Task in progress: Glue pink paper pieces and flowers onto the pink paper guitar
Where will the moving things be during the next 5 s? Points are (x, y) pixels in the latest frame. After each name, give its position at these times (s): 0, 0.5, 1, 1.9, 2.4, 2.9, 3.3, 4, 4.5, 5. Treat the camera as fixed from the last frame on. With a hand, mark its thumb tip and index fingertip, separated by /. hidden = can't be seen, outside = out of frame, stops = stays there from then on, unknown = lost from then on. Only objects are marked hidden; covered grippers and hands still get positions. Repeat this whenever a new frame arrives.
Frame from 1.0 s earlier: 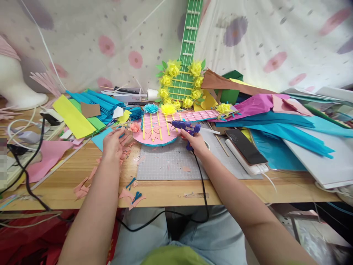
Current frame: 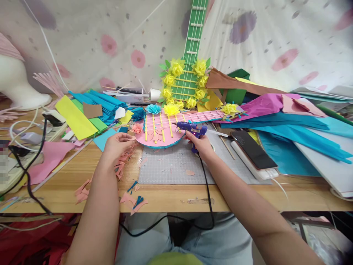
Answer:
left hand: (139, 142)/(132, 139) (137, 139)/(135, 137) (135, 137)/(136, 136) (136, 135)/(136, 136) (136, 135)/(131, 130) (140, 134)/(132, 123) (138, 136)/(129, 122) (135, 134)/(128, 122) (138, 135)/(130, 122) (126, 126)/(120, 121)

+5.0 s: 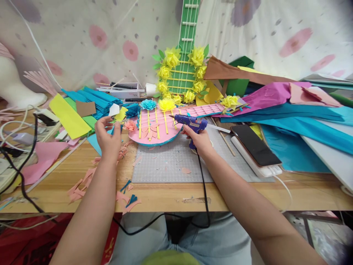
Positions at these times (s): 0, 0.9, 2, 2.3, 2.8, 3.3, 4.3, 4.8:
left hand: (117, 123)/(111, 118) (113, 122)/(121, 132) (112, 125)/(114, 130) (107, 126)/(109, 128) (116, 125)/(115, 128) (130, 128)/(129, 125) (140, 138)/(145, 134) (137, 141)/(143, 138)

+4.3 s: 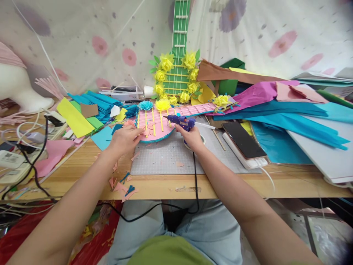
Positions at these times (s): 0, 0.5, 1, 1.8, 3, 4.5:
purple hot glue gun: (183, 122) (183, 122) (183, 122) (182, 123) (159, 116) (171, 129)
left hand: (138, 136)/(143, 132) (135, 138)/(141, 135) (137, 137)/(139, 135) (142, 132)/(140, 126) (142, 128)/(141, 129) (146, 135)/(145, 138)
right hand: (175, 125)/(176, 126) (175, 125)/(176, 125) (175, 125)/(176, 125) (174, 126)/(175, 126) (145, 121)/(154, 120) (165, 135)/(174, 143)

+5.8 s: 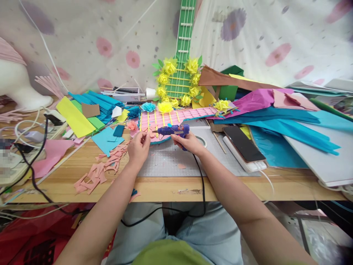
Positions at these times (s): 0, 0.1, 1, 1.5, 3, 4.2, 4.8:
purple hot glue gun: (175, 130) (174, 131) (186, 124) (189, 123) stops
small pink paper piece: (151, 132) (151, 132) (116, 119) (124, 135) (129, 132) (132, 132) hidden
left hand: (149, 134)/(148, 139) (149, 135)/(148, 139) (116, 121)/(116, 120) (126, 135)/(122, 136) (130, 130)/(130, 130) (133, 132)/(131, 132) (113, 118)/(114, 117)
right hand: (170, 135)/(177, 143) (170, 136)/(176, 144) (179, 125)/(183, 135) (182, 124)/(184, 133) stops

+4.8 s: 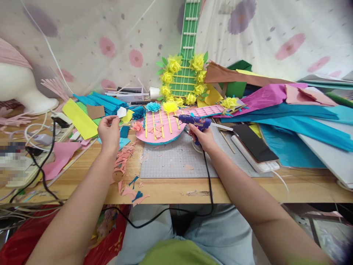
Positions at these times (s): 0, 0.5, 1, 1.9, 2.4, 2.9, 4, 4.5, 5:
purple hot glue gun: (196, 122) (197, 122) (197, 122) (194, 123) (192, 124) (183, 126) (190, 124) (182, 131) (181, 132)
small pink paper piece: (153, 133) (156, 135) (157, 133) (156, 132) (153, 131) (167, 138) (163, 135) (158, 135) (158, 135)
left hand: (119, 119)/(119, 118) (155, 139)/(155, 132) (155, 134)/(156, 134) (155, 135)/(149, 129) (153, 133)/(149, 126) (169, 139)/(163, 129) (164, 137)/(162, 136) (157, 137)/(155, 140) (157, 137)/(156, 141)
right hand: (189, 124)/(191, 134) (190, 123)/(192, 132) (189, 123)/(191, 132) (187, 124)/(189, 134) (186, 125)/(189, 134) (171, 140)/(176, 130) (180, 129)/(181, 133) (177, 137)/(184, 144) (176, 138)/(183, 145)

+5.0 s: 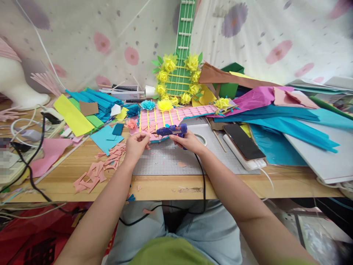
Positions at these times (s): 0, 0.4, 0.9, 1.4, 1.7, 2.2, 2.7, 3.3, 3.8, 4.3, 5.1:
purple hot glue gun: (174, 130) (174, 130) (173, 130) (187, 120) (189, 120) (188, 120) (189, 120) (188, 121) (190, 119) stops
small pink paper piece: (152, 133) (152, 133) (152, 134) (150, 132) (133, 131) (131, 134) (131, 132) (131, 132) (133, 131) stops
left hand: (151, 135)/(149, 139) (151, 135)/(150, 139) (153, 137)/(152, 141) (149, 134)/(148, 137) (135, 133)/(133, 137) (132, 134)/(130, 138) (132, 133)/(127, 137) (133, 133)/(123, 138) (135, 131)/(127, 134) (133, 129)/(129, 132) (132, 136)/(133, 130)
right hand: (169, 136)/(177, 144) (169, 135)/(177, 143) (168, 135)/(176, 143) (181, 122)/(182, 131) (183, 121)/(183, 130) (182, 121)/(183, 130) (183, 121)/(183, 130) (183, 122)/(183, 131) (185, 119)/(184, 129) stops

